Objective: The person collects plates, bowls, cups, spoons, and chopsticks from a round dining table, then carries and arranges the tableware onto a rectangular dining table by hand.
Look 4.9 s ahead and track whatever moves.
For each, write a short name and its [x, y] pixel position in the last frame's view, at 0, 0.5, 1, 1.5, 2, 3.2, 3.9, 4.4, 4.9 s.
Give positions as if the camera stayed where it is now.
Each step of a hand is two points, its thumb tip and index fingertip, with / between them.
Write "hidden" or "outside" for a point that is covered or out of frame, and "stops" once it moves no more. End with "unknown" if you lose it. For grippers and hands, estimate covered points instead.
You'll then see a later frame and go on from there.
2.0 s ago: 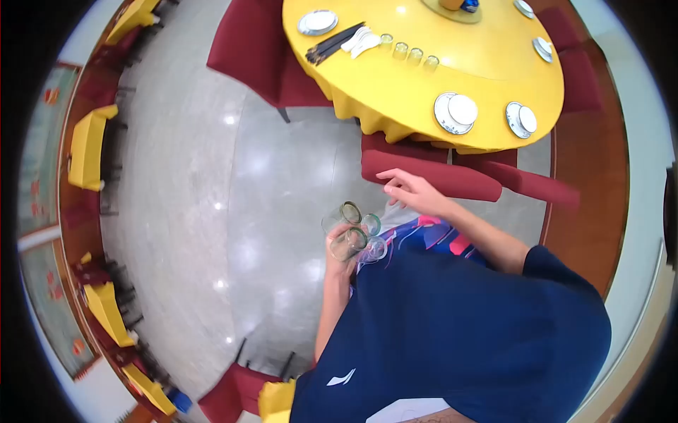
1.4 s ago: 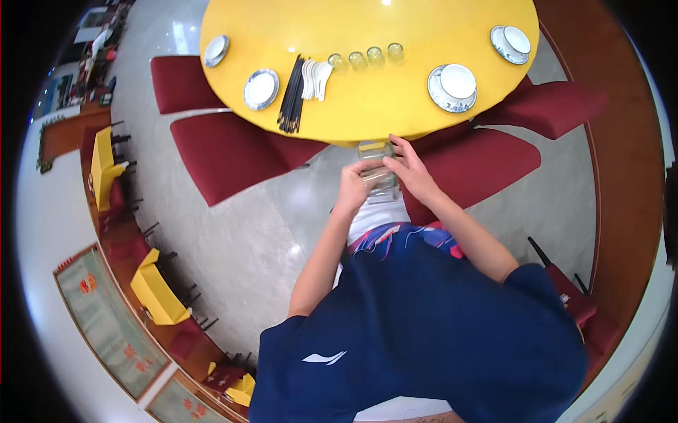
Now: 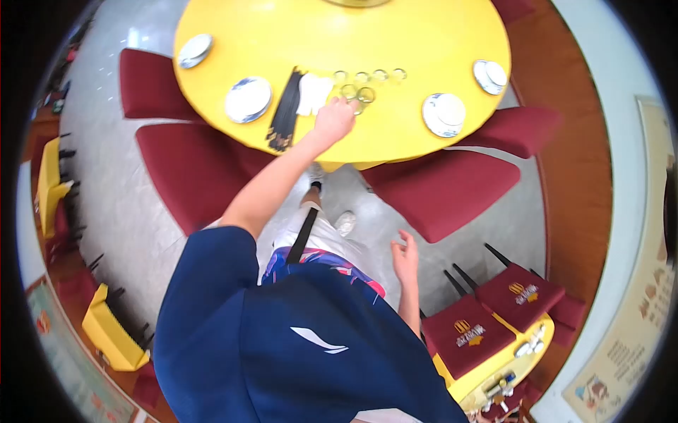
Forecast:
white bowl with blue rim: [248, 98] [248, 98] [248, 98] [249, 98] [288, 157] [392, 104] [418, 109] [394, 107] [391, 106]
white bowl with blue rim: [195, 48] [195, 48] [195, 48] [195, 48] [195, 48] [276, 115] [385, 109] stops
left hand: [345, 113]/[346, 105] [247, 279]/[249, 277] [201, 303]/[211, 308] [169, 306]/[183, 316] [180, 61]/[188, 72] [269, 119]/[275, 129] [383, 116]/[387, 124] [387, 110]/[392, 122] [384, 111]/[390, 119]
right hand: [392, 240]/[400, 228] [321, 218]/[323, 216] [258, 115]/[264, 128] [257, 99]/[266, 109] [304, 166]/[308, 181] [397, 116]/[393, 128] [426, 121]/[420, 133] [404, 113]/[403, 125] [452, 123]/[447, 134]

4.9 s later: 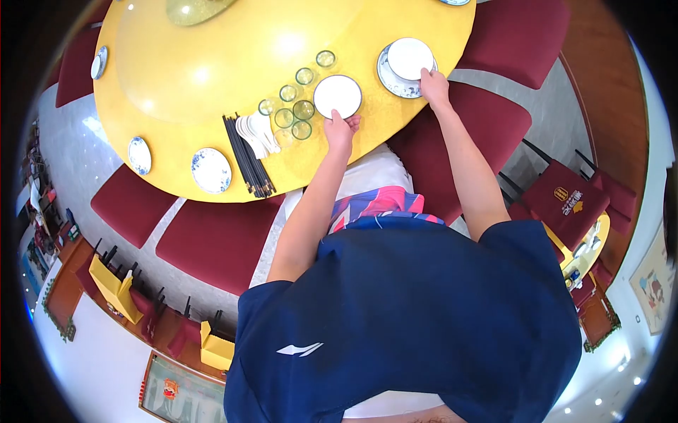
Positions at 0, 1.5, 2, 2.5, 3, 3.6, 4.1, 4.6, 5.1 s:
white bowl with blue rim: [410, 59] [336, 92] hidden hidden hidden hidden hidden hidden hidden
white bowl with blue rim: hidden outside [337, 94] [334, 88] stops
left hand: [333, 108]/[346, 109] [335, 143]/[339, 144] [313, 175]/[317, 171] [263, 281]/[265, 275] [220, 307]/[220, 301] [225, 305]/[223, 303] [137, 264]/[138, 261] [111, 228]/[115, 227] [85, 207]/[92, 206]
right hand: [423, 68]/[424, 81] outside [357, 95]/[366, 105] [350, 93]/[360, 114] [300, 242]/[311, 249] [157, 248]/[167, 251] [139, 237]/[144, 241] [75, 191]/[78, 195] [96, 69]/[101, 69]

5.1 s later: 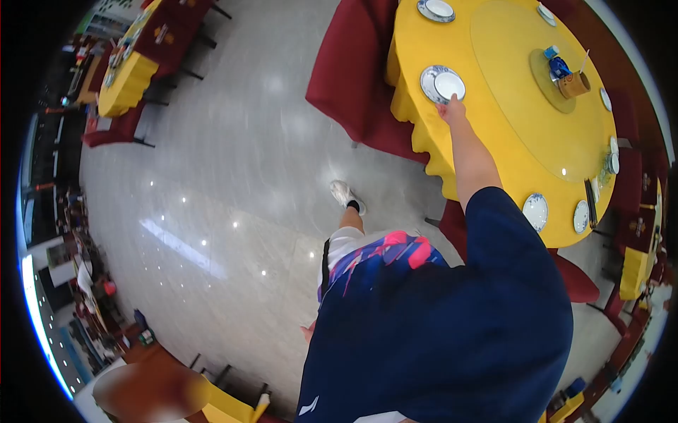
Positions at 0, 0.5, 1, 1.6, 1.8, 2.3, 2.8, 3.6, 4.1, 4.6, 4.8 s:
white bowl with blue rim: [448, 85] [449, 82] [454, 80] outside outside outside outside outside outside outside outside
white bowl with blue rim: [439, 7] [439, 7] [439, 7] [440, 9] [441, 29] [436, 37] outside outside outside outside outside
white bowl with blue rim: [547, 14] [547, 14] [547, 14] [547, 14] [547, 14] [547, 14] [547, 14] outside outside outside outside
left hand: [299, 323]/[315, 321] [205, 152]/[212, 156] [265, 1]/[268, 8] outside [436, 3]/[435, 2] [442, 9]/[445, 13] outside outside outside outside outside
right hand: [453, 93]/[446, 99] [452, 94]/[446, 102] [451, 89]/[443, 101] [346, 4]/[335, 4] outside outside outside outside outside outside outside

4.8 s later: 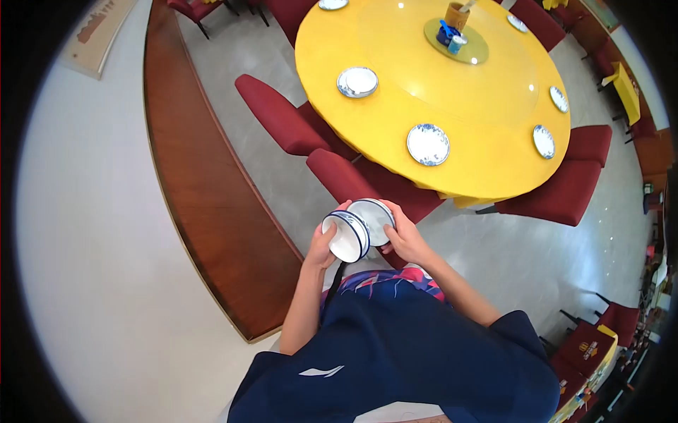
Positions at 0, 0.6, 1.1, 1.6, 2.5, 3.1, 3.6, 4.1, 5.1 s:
white bowl with blue rim: [344, 237] [266, 191] [216, 164] [212, 126] [216, 56] [247, 12] hidden hidden hidden
white bowl with blue rim: [354, 232] [291, 194] [241, 179] [222, 145] [222, 78] [251, 37] hidden hidden hidden
white bowl with blue rim: [372, 221] [276, 168] [226, 151] [227, 130] [225, 62] [253, 19] hidden hidden hidden
white bowl with blue rim: [361, 80] [361, 80] [361, 80] [361, 80] [379, 87] [306, 1] outside outside outside
white ceramic spoon: hidden [357, 88] [357, 88] [357, 88] [376, 91] [297, 14] outside outside outside
left hand: [337, 219]/[346, 204] [260, 181]/[263, 170] [218, 153]/[220, 142] [223, 114]/[227, 111] [223, 52]/[231, 49] [254, 10]/[263, 10] outside outside outside
right hand: [387, 225]/[383, 201] [275, 167]/[278, 154] [217, 151]/[224, 139] [285, 79]/[287, 85] [378, 92]/[377, 100] [306, 4]/[309, 8] outside outside outside

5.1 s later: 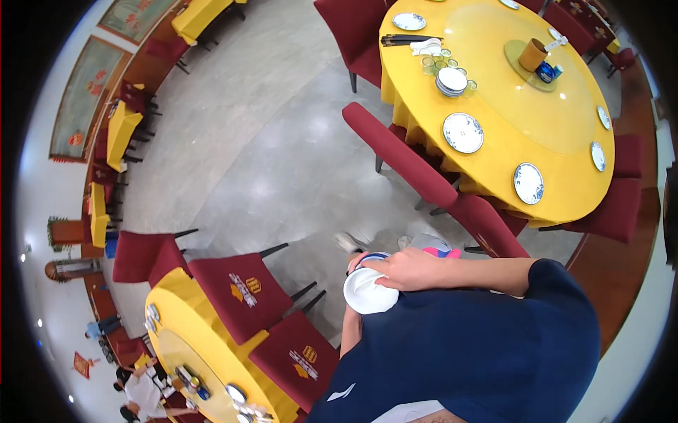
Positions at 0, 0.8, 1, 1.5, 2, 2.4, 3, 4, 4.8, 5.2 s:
white bowl with blue rim: [371, 291] [284, 119] [299, 91] [338, 39] [362, 11] [403, 41] [418, 76] stops
white ceramic spoon: [368, 278] [292, 111] [309, 82] [346, 40] [367, 18] [421, 47] [428, 97] [431, 100] [398, 58] [407, 34]
left hand: [369, 262]/[367, 246] [300, 115]/[314, 111] [312, 85]/[328, 93] [350, 29]/[360, 55] [363, 12]/[383, 29] [401, 47]/[413, 56] [416, 72]/[423, 74] [420, 73]/[419, 74] [401, 52]/[400, 58] [416, 34]/[411, 35]
right hand: [383, 283]/[365, 264] [293, 115]/[301, 103] [308, 85]/[316, 77] [341, 41]/[356, 35] [366, 19]/[378, 16] [418, 48]/[426, 51] [428, 95]/[429, 97] [426, 100]/[429, 96] [389, 55]/[393, 59] [385, 43]/[382, 45]

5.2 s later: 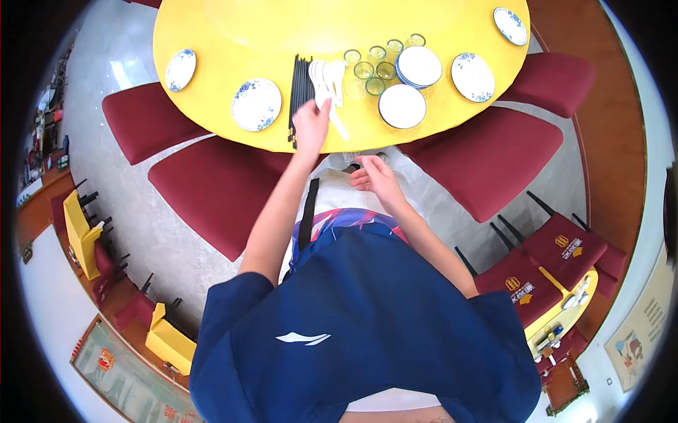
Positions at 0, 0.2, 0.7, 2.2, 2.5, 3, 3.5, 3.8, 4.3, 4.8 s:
white ceramic spoon: [333, 116] [324, 83] [325, 85] hidden hidden hidden hidden hidden hidden hidden
blue floral plate: [256, 105] [256, 105] [256, 105] [449, 105] [488, 97] [475, 80] [466, 79] [457, 72] [453, 74] hidden
blue floral plate: [511, 26] [511, 26] [511, 26] [511, 26] [511, 26] [511, 26] [515, 28] [510, 32] [475, 67] [461, 69]
blue floral plate: [472, 77] [472, 77] [472, 77] [472, 77] [472, 77] [472, 77] [466, 80] [454, 75] hidden hidden
left hand: [330, 101]/[324, 110] [332, 65]/[321, 77] [338, 66]/[322, 74] [429, 107]/[424, 121] [475, 96]/[468, 109] [463, 90]/[457, 104] [453, 82]/[453, 94] [445, 81]/[447, 92] [432, 103]/[442, 127] [327, 175]/[337, 192]
right hand: [367, 160]/[358, 163] [409, 183]/[394, 190] [438, 196]/[425, 206] [481, 106]/[479, 105] [510, 99]/[508, 102] [499, 76]/[497, 77] [514, 41]/[507, 45] [512, 48]/[507, 50] [487, 84]/[486, 90] [477, 83]/[481, 91]

